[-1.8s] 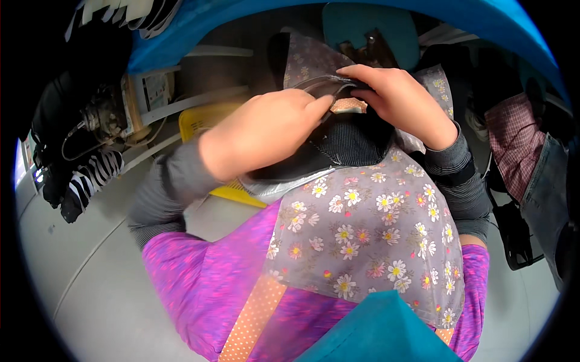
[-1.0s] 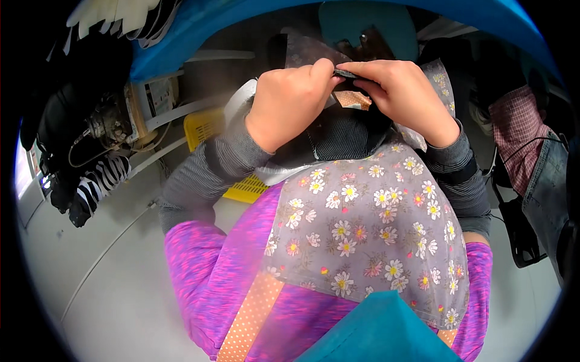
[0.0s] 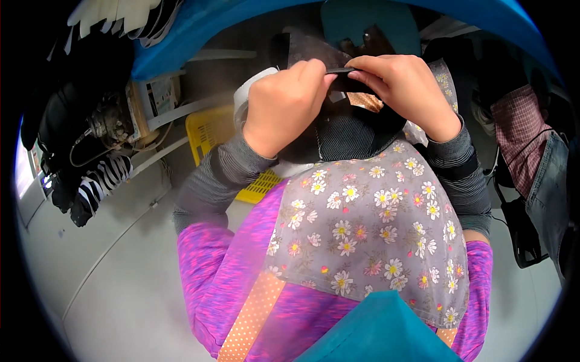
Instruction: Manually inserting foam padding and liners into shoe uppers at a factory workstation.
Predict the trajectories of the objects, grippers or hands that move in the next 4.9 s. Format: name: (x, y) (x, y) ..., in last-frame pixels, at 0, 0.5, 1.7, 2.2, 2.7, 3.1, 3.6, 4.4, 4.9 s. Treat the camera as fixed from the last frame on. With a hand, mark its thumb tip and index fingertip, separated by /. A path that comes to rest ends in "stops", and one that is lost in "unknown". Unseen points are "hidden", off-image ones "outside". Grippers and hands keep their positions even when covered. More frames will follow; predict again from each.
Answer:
black shoe upper with white edge: (326, 122) (327, 116) (328, 97) (335, 102) (331, 101) (345, 93) (345, 93) (333, 99) (333, 98)
left hand: (329, 82)/(313, 84) (326, 86)/(312, 86) (328, 76)/(307, 64) (331, 105)/(329, 96) (315, 83)/(305, 77) (348, 107)/(351, 92) (352, 103)/(342, 72) (300, 64)/(293, 53) (300, 67)/(288, 62)
right hand: (354, 76)/(356, 68) (368, 70)/(360, 58) (350, 53)/(353, 44) (348, 67)/(352, 54) (352, 66)/(354, 55) (361, 61)/(364, 49) (356, 67)/(361, 58) (363, 70)/(359, 54) (344, 66)/(356, 56)

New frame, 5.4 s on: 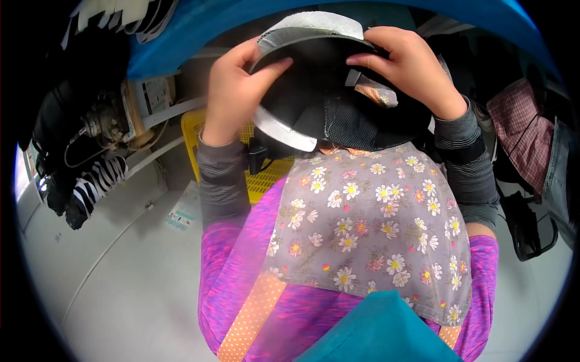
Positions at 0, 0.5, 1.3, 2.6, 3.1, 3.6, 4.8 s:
black shoe upper with white edge: (328, 86) (302, 43) (190, 34) (162, 64) (180, 125) (238, 142) (488, 103)
left hand: (284, 64)/(261, 70) (233, 18)/outside outside outside outside (270, 2)/outside (427, 67)/(408, 59)
right hand: (355, 62)/(361, 45) outside outside (335, 7)/outside (334, 39)/(337, 6) (320, 26)/outside (493, 23)/outside

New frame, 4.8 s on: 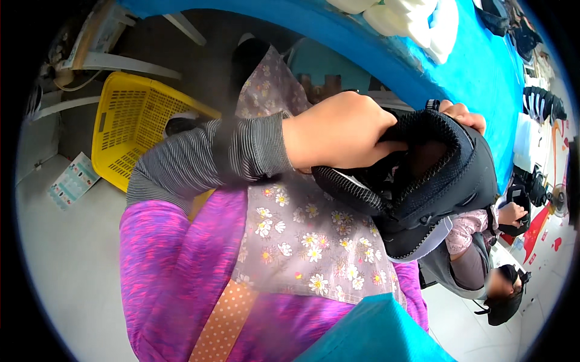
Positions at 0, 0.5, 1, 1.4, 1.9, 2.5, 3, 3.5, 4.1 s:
black shoe upper with white edge: (426, 186) (416, 185) (415, 187) (422, 185) (415, 185) (402, 179) (419, 201) (416, 182) (431, 172)
left hand: (397, 151)/(385, 138) (366, 159)/(352, 141) (378, 190)/(364, 162) (382, 198)/(353, 170) (363, 188)/(352, 167) (377, 144)/(362, 131) (377, 168)/(350, 151) (374, 204)/(348, 174) (379, 201)/(353, 179)
right hand: (455, 148)/(461, 118) (435, 129)/(442, 102) (395, 137)/(397, 121) (427, 147)/(404, 117) (379, 132)/(374, 119) (423, 136)/(424, 107) (391, 106)/(401, 114) (382, 134)/(378, 126) (411, 129)/(392, 113)

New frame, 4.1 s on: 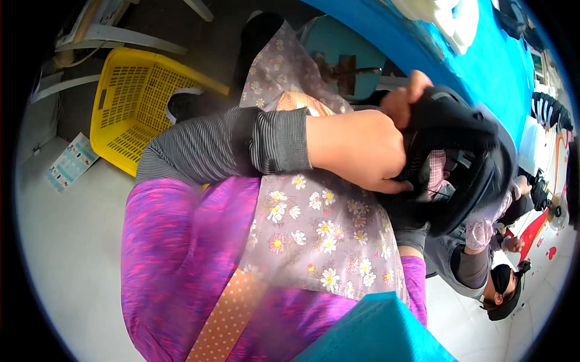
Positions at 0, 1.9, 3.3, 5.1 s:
black shoe upper with white edge: (453, 163) (425, 184) (445, 139) (208, 82)
left hand: (398, 189)/(371, 163) (399, 112)/(384, 100) (402, 93)/(391, 95) outside
right hand: (435, 116)/(416, 98) (399, 110)/(398, 78) (423, 99)/(411, 95) (357, 79)/(374, 43)

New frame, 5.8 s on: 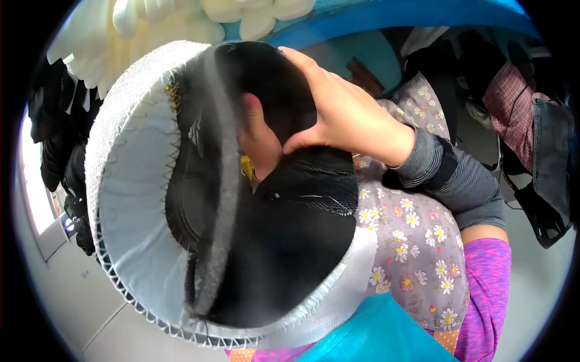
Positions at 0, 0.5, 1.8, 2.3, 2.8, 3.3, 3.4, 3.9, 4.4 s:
black shoe upper with white edge: (231, 195) (236, 194) (325, 136) (366, 36) (375, 52) (348, 42) (344, 45) (244, 145) (291, 184)
left hand: (234, 97)/(246, 86) (234, 100)/(250, 86) (284, 113)/(276, 82) (354, 144)/(254, 33) (323, 101)/(273, 50) (299, 90)/(291, 53) (305, 98)/(294, 58) (247, 191)/(227, 181) (302, 189)/(296, 193)
right hand: (287, 134)/(291, 61) (280, 118)/(281, 81) (295, 82)/(308, 61) (329, 109)/(308, 94) (348, 98)/(333, 70) (397, 43)/(365, 23) (391, 40)/(361, 24) (327, 142)/(309, 120) (336, 122)/(327, 117)

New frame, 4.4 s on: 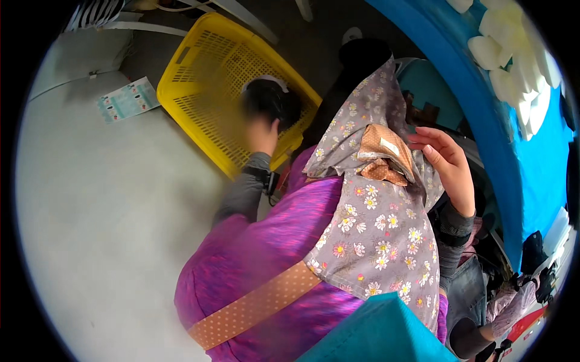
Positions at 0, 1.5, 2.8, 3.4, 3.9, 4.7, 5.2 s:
black shoe upper with white edge: (270, 104) (274, 101) (268, 94) (261, 95) (262, 97) hidden hidden
white foam padding strip: (540, 109) (540, 109) (540, 109) (540, 109) (540, 109) (550, 113) (565, 140)
left hand: (276, 118)/(265, 116) (262, 101)/(258, 102) (290, 94)/(277, 96) (291, 93)/(286, 88) (297, 89)/(286, 89) (486, 141)/(491, 140) (518, 138)/(518, 127)
right hand: (424, 148)/(417, 131) (413, 150)/(408, 140) (409, 156)/(405, 147) (406, 148)/(404, 137) (529, 154)/(532, 143) (544, 132)/(542, 133) (565, 161)/(564, 156)

